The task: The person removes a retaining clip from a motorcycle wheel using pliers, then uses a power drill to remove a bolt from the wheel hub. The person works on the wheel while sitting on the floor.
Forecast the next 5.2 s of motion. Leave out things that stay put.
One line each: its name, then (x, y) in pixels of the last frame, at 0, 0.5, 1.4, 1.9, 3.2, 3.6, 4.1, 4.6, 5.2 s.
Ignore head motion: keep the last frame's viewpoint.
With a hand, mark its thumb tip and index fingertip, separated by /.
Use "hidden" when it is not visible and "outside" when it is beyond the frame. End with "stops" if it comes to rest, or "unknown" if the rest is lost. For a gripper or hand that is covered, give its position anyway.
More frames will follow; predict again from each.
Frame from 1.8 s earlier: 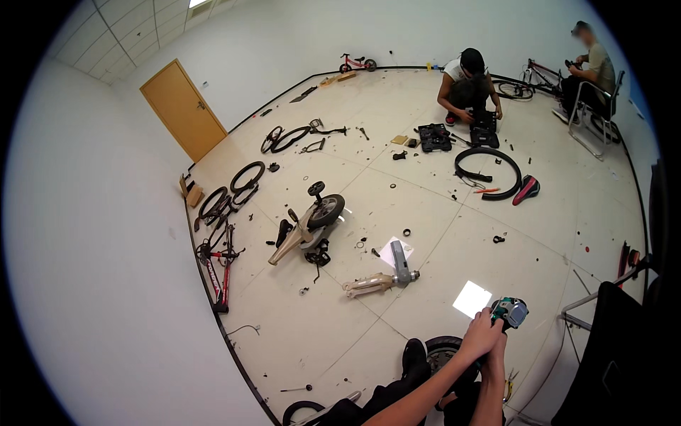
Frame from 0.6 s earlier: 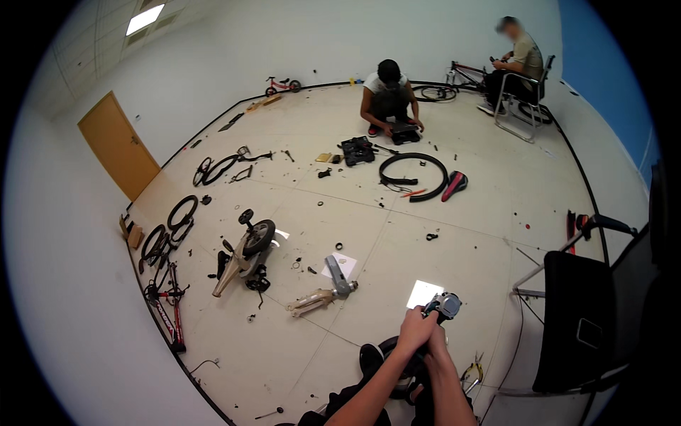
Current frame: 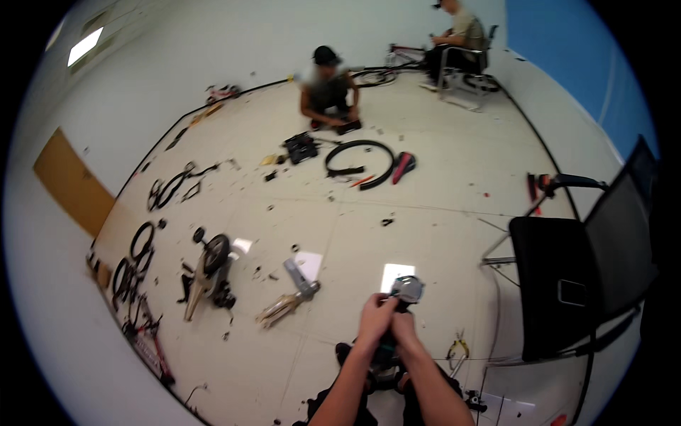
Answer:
teal cordless drill: (403, 293) (403, 304) (400, 301) (389, 296) (381, 301) (380, 300) (382, 300) (380, 302) (385, 299)
left hand: (393, 299)/(389, 296) (384, 308)/(383, 302) (379, 301)/(380, 308) (359, 291)/(359, 296) (360, 303)/(368, 302) (354, 303)/(363, 303) (363, 300)/(370, 300) (361, 304)/(369, 304) (367, 302)/(374, 302)
right hand: (385, 310)/(382, 311) (384, 319)/(380, 322) (378, 316)/(374, 319) (373, 318)/(369, 316) (372, 326)/(365, 322) (371, 325)/(364, 318) (376, 324)/(370, 311) stops

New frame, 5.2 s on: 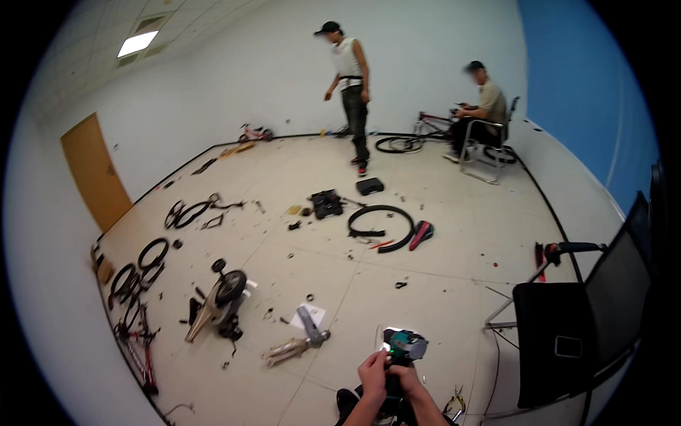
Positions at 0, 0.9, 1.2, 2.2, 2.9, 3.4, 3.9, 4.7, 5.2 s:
teal cordless drill: (403, 347) (398, 390) (379, 389) (384, 401) stops
thin metal wire loop: (380, 339) (386, 378) (379, 372) (397, 388) outside outside outside outside outside
left hand: (385, 350)/(391, 351) (379, 379)/(380, 382) (366, 375)/(366, 377) (383, 371)/(391, 389) outside outside outside outside outside
right hand: (389, 370)/(386, 362) (380, 400)/(392, 403) (374, 406)/(386, 397) (433, 367)/(443, 358) outside outside outside outside outside

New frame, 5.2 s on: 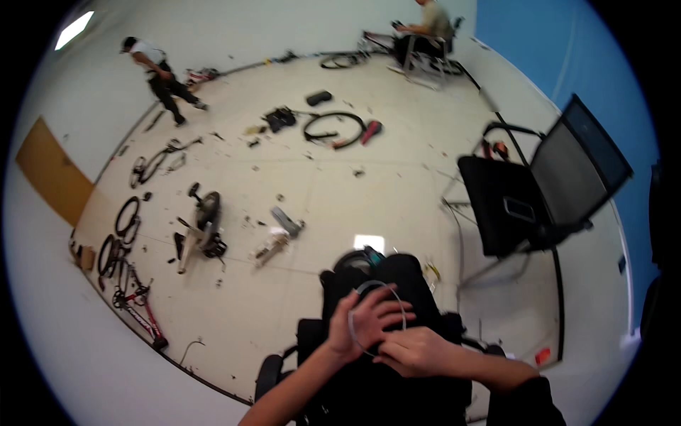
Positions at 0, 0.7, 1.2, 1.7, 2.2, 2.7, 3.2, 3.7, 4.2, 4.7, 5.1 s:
thin metal wire loop: (377, 317) (364, 324) (387, 285) (391, 291) (421, 287) (435, 285) hidden hidden hidden hidden hidden
left hand: (356, 293)/(399, 291) (334, 297)/(374, 298) (361, 302)/(367, 303) (372, 317)/(377, 319) (335, 291)/(342, 289) (329, 297)/(328, 292) (338, 293)/(334, 286) (344, 235)/(331, 224) (386, 220)/(376, 213) (405, 199)/(400, 195) (418, 203)/(413, 199)
right hand: (382, 364)/(392, 358) (388, 357)/(387, 351) (422, 289)/(422, 288) (422, 286)/(427, 286) (469, 268)/(472, 269) (438, 292)/(442, 295) (442, 287)/(443, 292) (426, 224)/(420, 237) (382, 232)/(367, 230) (391, 211)/(377, 213) (399, 209)/(387, 208)

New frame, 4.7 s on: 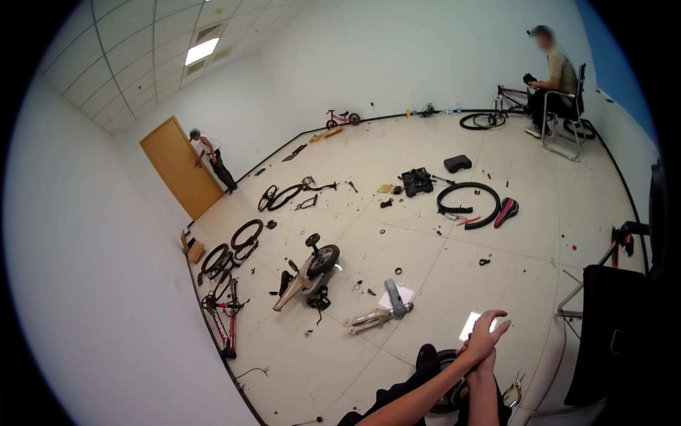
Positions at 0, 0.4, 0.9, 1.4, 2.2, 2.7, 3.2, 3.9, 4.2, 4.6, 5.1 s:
left hand: (508, 324)/(505, 315) (519, 332)/(519, 321) (502, 317)/(516, 310) (476, 318)/(503, 312) (450, 312)/(485, 304) (508, 346)/(505, 319) (545, 358)/(548, 339) (541, 364)/(531, 373) stops
right hand: (489, 332)/(475, 330) (498, 333)/(487, 326) (499, 338)/(489, 331) (493, 341)/(478, 336) (480, 338)/(464, 334) (513, 334)/(490, 328) (554, 350)/(544, 334) (537, 353)/(524, 358) (540, 355)/(527, 357) stops

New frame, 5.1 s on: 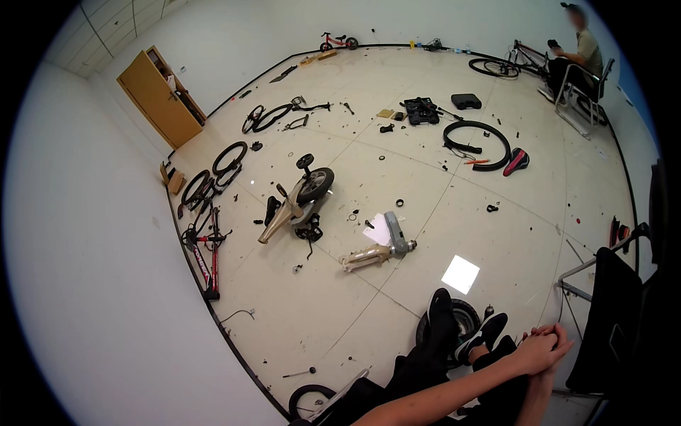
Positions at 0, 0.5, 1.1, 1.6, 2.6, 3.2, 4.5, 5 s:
left hand: (568, 343)/(547, 353) (562, 346)/(548, 345) (448, 319)/(445, 315) (274, 411)/(271, 423) (350, 386)/(358, 400) (293, 79)/(309, 86) (237, 96)/(244, 100) (208, 102)/(211, 105)
right hand: (562, 332)/(546, 332) (552, 328)/(540, 317) outside/(530, 411) outside unknown

